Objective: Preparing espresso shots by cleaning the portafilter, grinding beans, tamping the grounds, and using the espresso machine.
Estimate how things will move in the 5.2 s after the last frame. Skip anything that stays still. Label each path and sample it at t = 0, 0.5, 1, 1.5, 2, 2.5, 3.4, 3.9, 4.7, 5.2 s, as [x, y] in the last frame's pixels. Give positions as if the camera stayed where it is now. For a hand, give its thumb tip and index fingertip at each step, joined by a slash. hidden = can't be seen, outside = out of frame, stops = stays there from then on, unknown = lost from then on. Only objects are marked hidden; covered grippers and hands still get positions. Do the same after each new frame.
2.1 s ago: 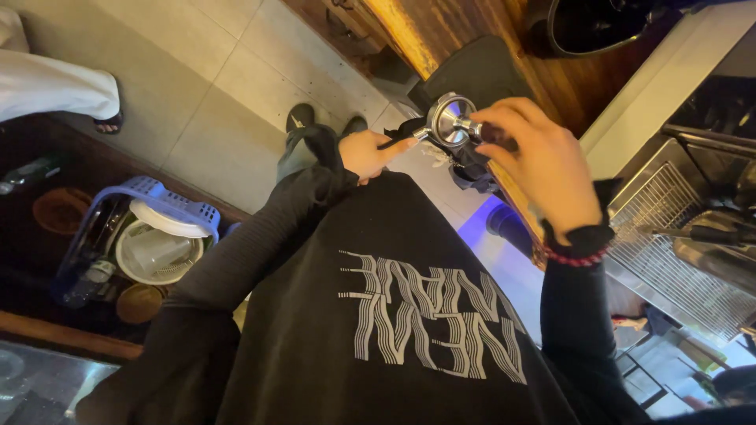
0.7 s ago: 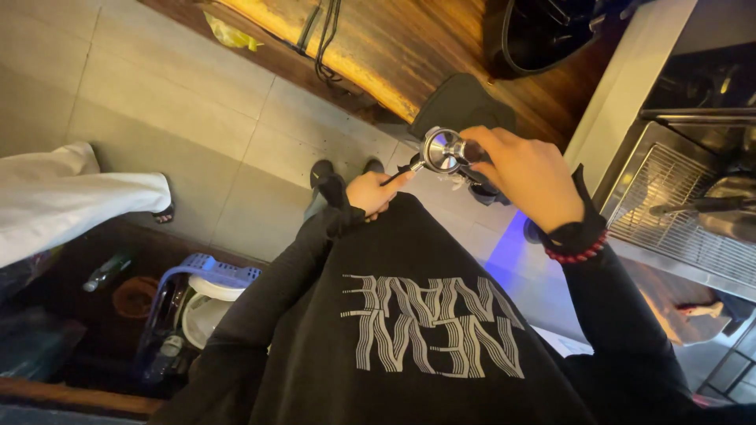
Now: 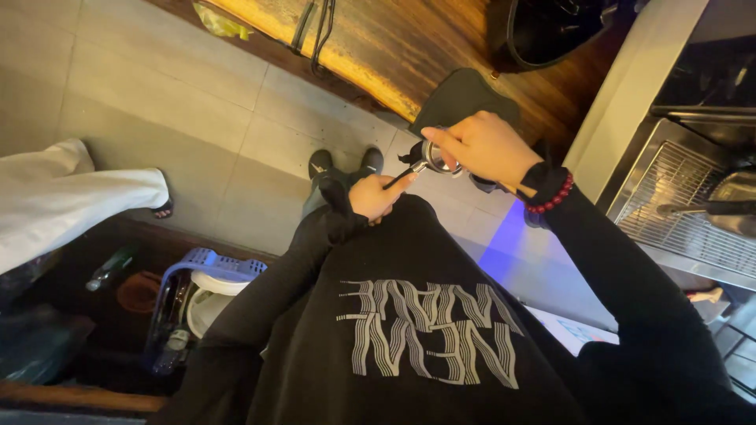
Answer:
black-handled steel portafilter: [419, 166] [422, 165] [432, 167] [470, 225] [700, 371] outside outside outside outside outside
steel coffee tamper: [446, 151] [449, 147] [462, 102] [463, 112] stops
left hand: [413, 177]/[390, 206] [415, 180]/[397, 211] [413, 179]/[394, 209] [440, 228]/[410, 250] [649, 345]/[612, 353] outside outside outside outside outside
right hand: [430, 134]/[454, 166] [463, 105]/[451, 149] [490, 50]/[470, 101] [541, 233]/[527, 227] [632, 365]/[634, 336] outside outside [747, 254]/[752, 241] outside outside

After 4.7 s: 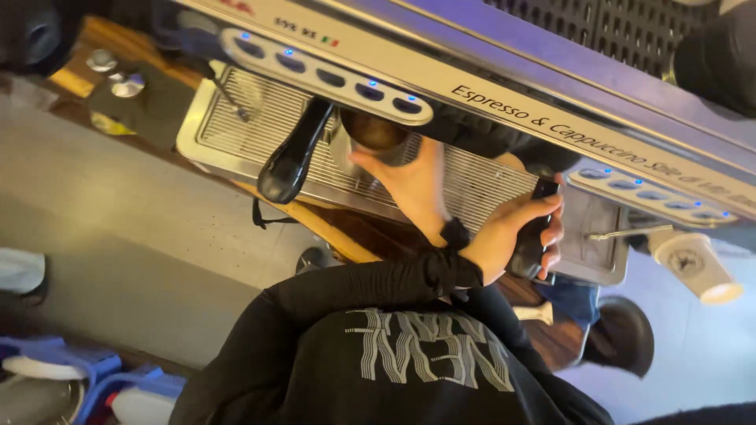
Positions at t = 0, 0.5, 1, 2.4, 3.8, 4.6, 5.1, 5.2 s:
black-handled steel portafilter: [543, 195] [537, 184] [535, 182] [540, 200] stops
black-handled steel portafilter: [301, 139] [301, 139] [301, 139] [301, 139] [311, 102] [285, 115] [455, 281] [494, 329]
small steel pitcher: [376, 142] [458, 174] hidden hidden [482, 154] [482, 154] hidden hidden
left hand: [553, 198]/[557, 212] [544, 184]/[560, 185] [549, 186]/[547, 200] [475, 262]/[484, 254] [373, 233]/[367, 226] [386, 244]/[379, 243] stops
right hand: [358, 154]/[387, 118] [460, 177]/[515, 154] [544, 193]/[583, 188] [548, 241]/[574, 246] [292, 104]/[301, 127] [231, 125]/[233, 150] [418, 315]/[420, 326] [454, 354]/[455, 358]

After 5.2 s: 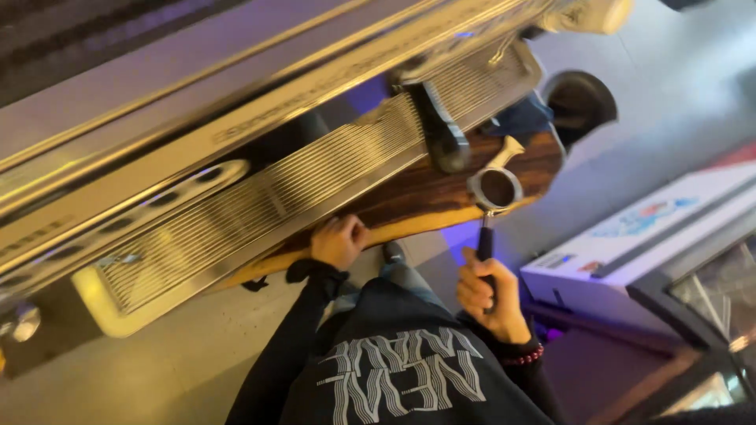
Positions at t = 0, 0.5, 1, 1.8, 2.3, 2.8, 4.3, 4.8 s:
black-handled steel portafilter: [488, 221] [647, 122] [607, 98] [607, 120] [618, 125] [621, 117] [581, 96] [572, 97]
wooden brush with red-tipped handle: [506, 153] [506, 153] [506, 153] [506, 153] [528, 147] hidden [640, 98] [626, 100]
left hand: [364, 226]/[356, 229] [359, 222]/[353, 223] [499, 195]/[501, 192] [614, 149]/[604, 148] [622, 143]/[619, 146] [622, 139]/[623, 136] [570, 115]/[560, 105] [570, 114]/[554, 114]
right hand: [478, 265]/[481, 267] [617, 152]/[634, 136] [599, 122]/[613, 104] [621, 150]/[626, 164] [584, 164]/[553, 136] [549, 180]/[547, 163] [652, 86]/[640, 96] [629, 90]/[626, 92]

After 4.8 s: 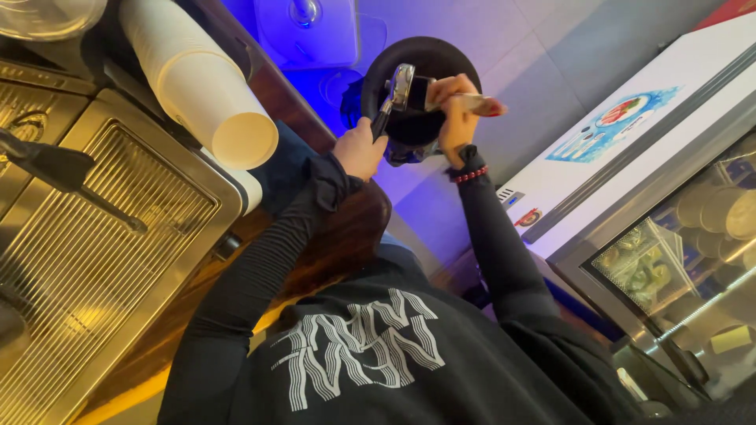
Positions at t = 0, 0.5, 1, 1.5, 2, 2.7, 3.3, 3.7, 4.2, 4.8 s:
black-handled steel portafilter: [390, 104] [385, 108] [388, 106] [382, 108] [388, 103] [373, 170] [385, 156] [397, 135] [401, 119] [390, 164]
wooden brush with red-tipped handle: [458, 100] [433, 123] [478, 93] [452, 92] [486, 106] [500, 159] [469, 192] [492, 158] [492, 153] [492, 181]
left hand: [387, 137]/[371, 136] [385, 140]/[377, 145] [392, 140]/[386, 150] [382, 152]/[375, 146] [381, 140]/[368, 134] [377, 203]/[375, 198] [376, 192]/[374, 173] [388, 169]/[381, 155] [382, 154]/[375, 141] [391, 191]/[393, 174]
right hand: [446, 99]/[443, 102] [418, 113]/[422, 117] [501, 81]/[490, 87] [473, 76]/[459, 77] [530, 86]/[501, 102] [540, 144]/[514, 158] [495, 160]/[475, 184] [531, 128]/[506, 145] [521, 130]/[500, 139] [491, 152]/[478, 167]

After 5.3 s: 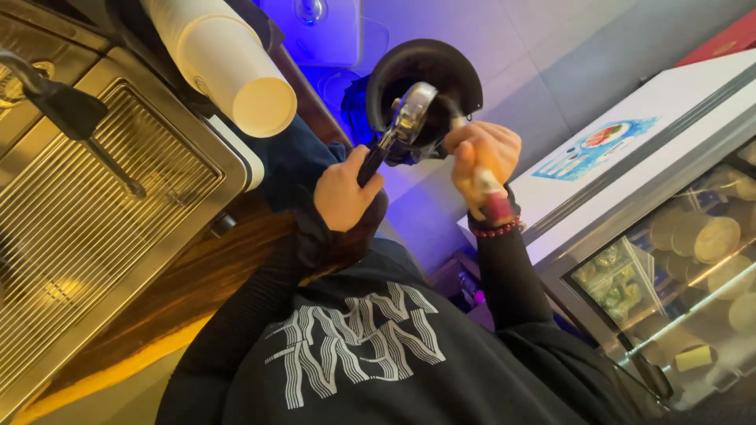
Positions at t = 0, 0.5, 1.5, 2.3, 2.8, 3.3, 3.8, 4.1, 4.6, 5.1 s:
black-handled steel portafilter: [393, 133] [372, 179] [251, 319] outside outside outside outside outside outside outside
wooden brush with red-tipped handle: [478, 169] [531, 181] hidden hidden hidden hidden hidden hidden hidden hidden
left hand: [382, 174]/[370, 160] [369, 221]/[365, 221] [264, 357]/[263, 357] outside outside outside outside outside outside outside
right hand: [465, 142]/[465, 157] [550, 165]/[531, 173] [315, 241]/[290, 219] [167, 415]/[142, 420] outside outside outside outside outside outside

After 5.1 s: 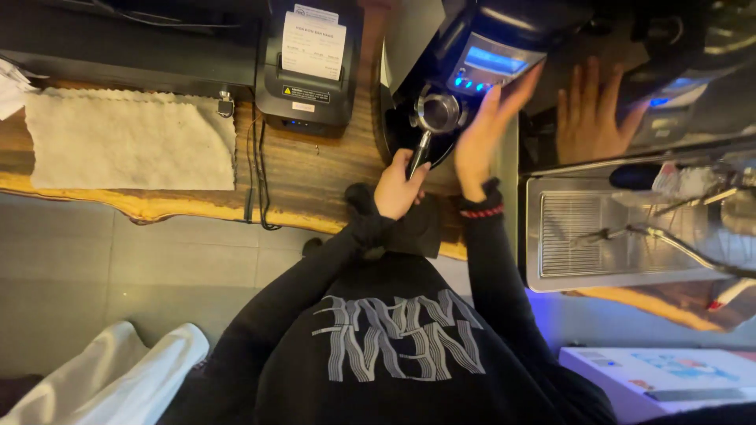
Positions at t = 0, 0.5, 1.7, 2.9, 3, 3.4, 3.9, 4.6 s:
steel coffee tamper: hidden hidden hidden hidden hidden [397, 215] [423, 213] [421, 208]
left hand: [428, 166]/[420, 160] [425, 167]/[422, 173] [423, 164]/[415, 166] [415, 178]/[414, 161] [415, 180]/[414, 161] [418, 167]/[416, 156] [421, 163]/[428, 162] [420, 162]/[423, 180]
right hand: [493, 91]/[537, 68] [481, 87]/[533, 62] [477, 86]/[531, 57] [478, 105]/[519, 76] [472, 149]/[483, 129] [387, 224]/[406, 181] [411, 216]/[420, 200] [415, 206]/[411, 218]

